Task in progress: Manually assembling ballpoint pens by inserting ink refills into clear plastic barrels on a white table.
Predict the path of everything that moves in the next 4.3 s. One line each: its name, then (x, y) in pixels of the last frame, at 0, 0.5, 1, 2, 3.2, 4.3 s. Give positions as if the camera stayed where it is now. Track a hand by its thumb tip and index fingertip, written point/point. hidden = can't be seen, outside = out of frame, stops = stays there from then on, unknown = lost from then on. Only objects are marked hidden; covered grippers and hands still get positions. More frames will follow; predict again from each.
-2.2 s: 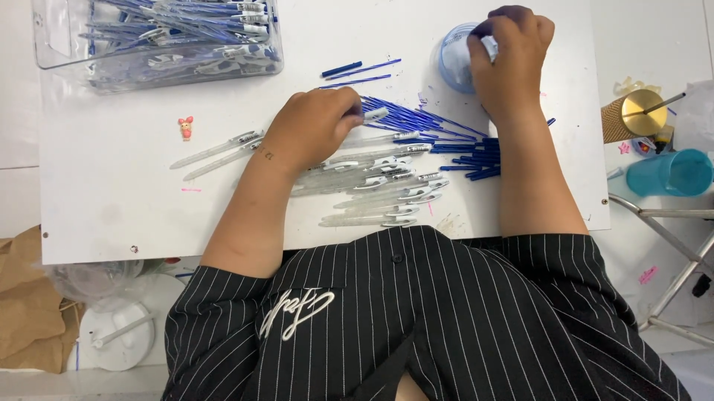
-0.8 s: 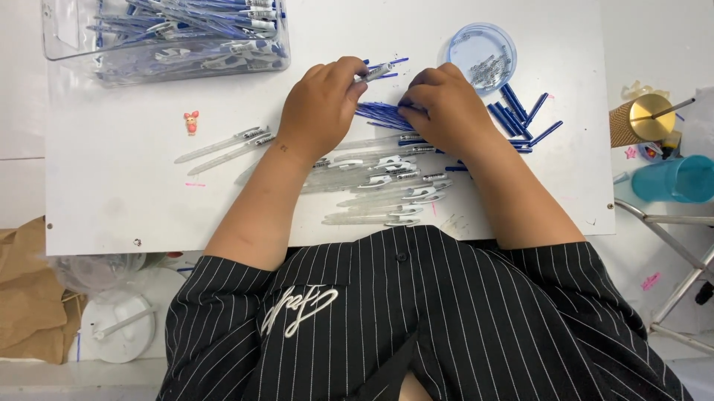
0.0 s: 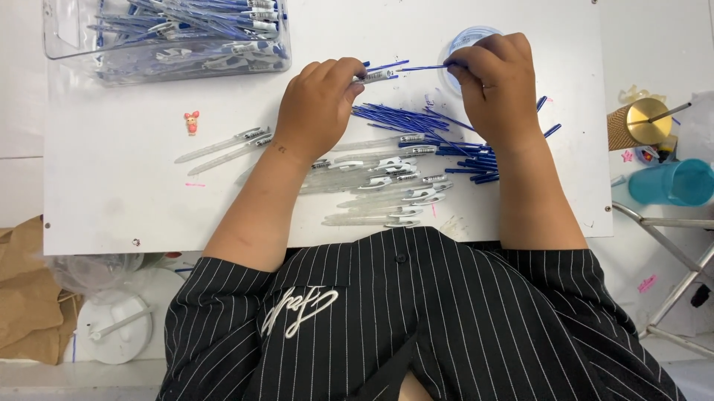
clear pen barrel: (357, 81) (355, 87) (356, 87) (332, 71) (361, 98) (365, 97)
thin blue ink refill: (431, 68) (420, 75) (420, 75) (341, 65) hidden hidden
dark blue pen plunger tube: (359, 65) (359, 65) (359, 65) (359, 65) (424, 80) (417, 85)
left hand: (359, 85)/(360, 75) (359, 88)/(362, 79) (359, 89)/(364, 79) (331, 75)/(333, 73) (365, 96)/(381, 86) (375, 101)/(382, 77)
right hand: (456, 66)/(449, 63) (443, 68)/(437, 67) (445, 67)/(439, 67) (444, 54)/(445, 36) (447, 77)/(442, 73) (423, 87)/(422, 77)

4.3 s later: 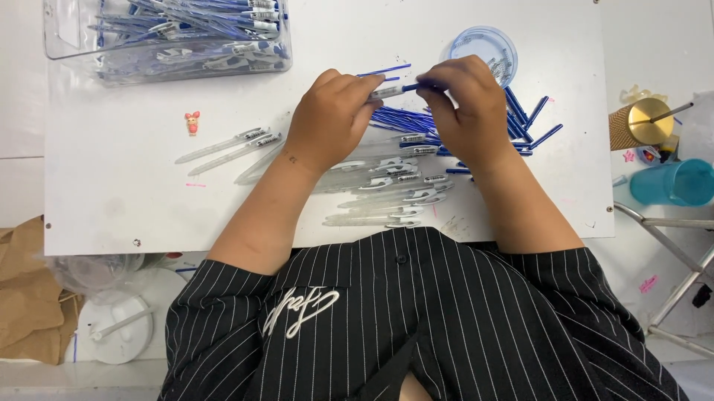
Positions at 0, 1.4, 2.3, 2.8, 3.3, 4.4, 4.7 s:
clear pen barrel: (366, 98) (381, 101) (387, 101) (397, 104) (385, 97) (391, 99) (397, 103)
dark blue pen plunger tube: (417, 86) hidden hidden hidden (434, 85) hidden hidden
left hand: (375, 102)/(382, 78) (381, 101)/(391, 95) (381, 101)/(404, 83) (389, 106)/(416, 86) (376, 92)/(399, 65) (389, 98)/(410, 80) (393, 102)/(412, 89)
right hand: (423, 88)/(423, 78) (427, 81)/(430, 111) (433, 87)/(429, 98) (447, 82)/(437, 113) (440, 89)/(438, 84) (436, 90)/(432, 94) (444, 87)/(434, 99)

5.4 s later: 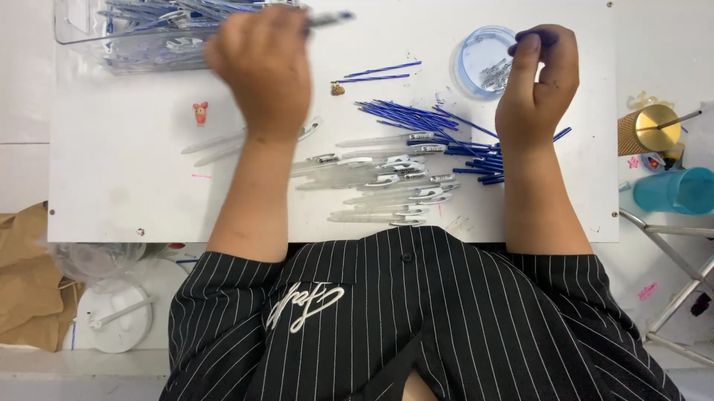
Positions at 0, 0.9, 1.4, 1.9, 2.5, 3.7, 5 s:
clear pen barrel: hidden hidden (378, 138) (373, 52) stops
clear pen barrel: hidden hidden hidden hidden hidden (354, 76) (370, 88)
clear pen barrel: (223, 138) (252, 140) (265, 140) hidden hidden (272, 122) (272, 122)
clear pen barrel: (232, 151) (260, 137) hidden hidden hidden hidden (292, 127)
left hand: (305, 20)/(303, 6) (288, 162)/(259, 114) (289, 145)/(285, 124) (301, 131)/(302, 113) (308, 96)/(311, 88) (374, 75)/(384, 50) (386, 94)/(389, 69)
right hand: (531, 41)/(522, 35) (381, 192)/(369, 117) (362, 172)/(352, 158) (397, 54)/(389, 41) (406, 122)/(392, 100) (475, 68)/(475, 57) (505, 49)/(504, 45)

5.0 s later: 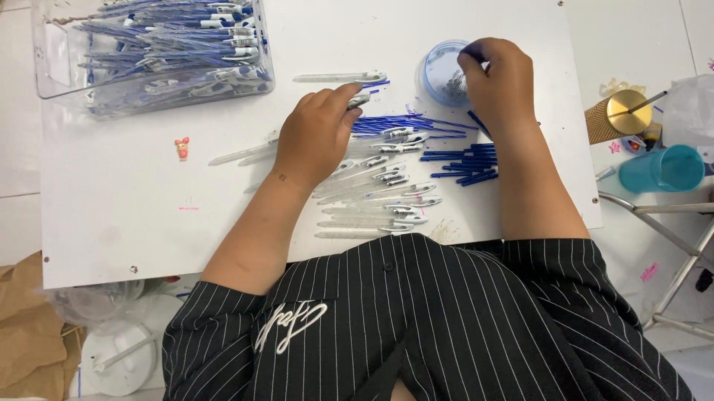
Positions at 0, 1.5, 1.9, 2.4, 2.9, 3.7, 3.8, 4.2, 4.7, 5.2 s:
clear pen barrel: (340, 108) (348, 112) (344, 103) (345, 106) (353, 111) (353, 116) (353, 116) (359, 122) (357, 122) (365, 124)
thin blue ink refill: hidden hidden (399, 76) (404, 84) (376, 101) hidden hidden hidden hidden hidden
dark blue pen plunger tube: hidden hidden hidden hidden hidden hidden hidden (420, 102) (412, 102) (404, 116)
left hand: (356, 112)/(356, 88) (362, 114)/(367, 96) (357, 106)/(360, 83) (360, 108)/(364, 87) (369, 114)/(374, 90) (364, 118)/(369, 100) (363, 118)/(367, 100) (376, 123)/(378, 102) (376, 126)/(380, 101) (374, 128)/(383, 108)
right hand: (465, 56)/(464, 53) (402, 130)/(399, 117) (427, 86)/(422, 79) (441, 76)/(426, 76) (408, 130)/(420, 58) (450, 157)/(434, 135) (450, 156)/(437, 134) (428, 113)/(428, 96) (424, 103)/(416, 93) (408, 107)/(403, 124)

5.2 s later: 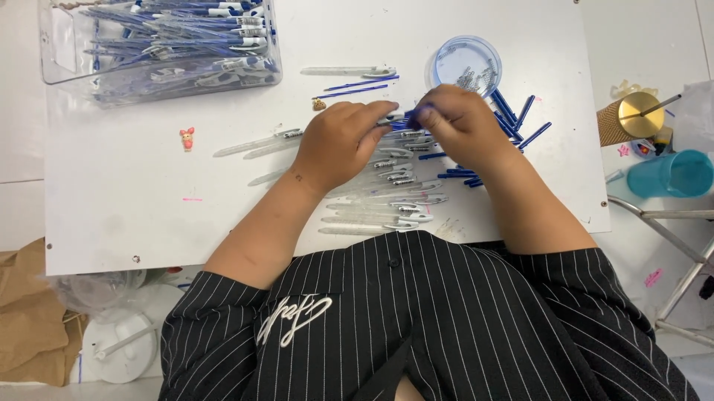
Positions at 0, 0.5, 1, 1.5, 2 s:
left hand: (383, 126)/(392, 105) (384, 131)/(394, 96) (385, 130)/(393, 92) (380, 122)/(386, 80) (386, 127)/(389, 89)
right hand: (417, 105)/(412, 122) (412, 114)/(408, 109) (411, 104)/(412, 114) (415, 107)/(409, 105) (413, 110)/(408, 108)

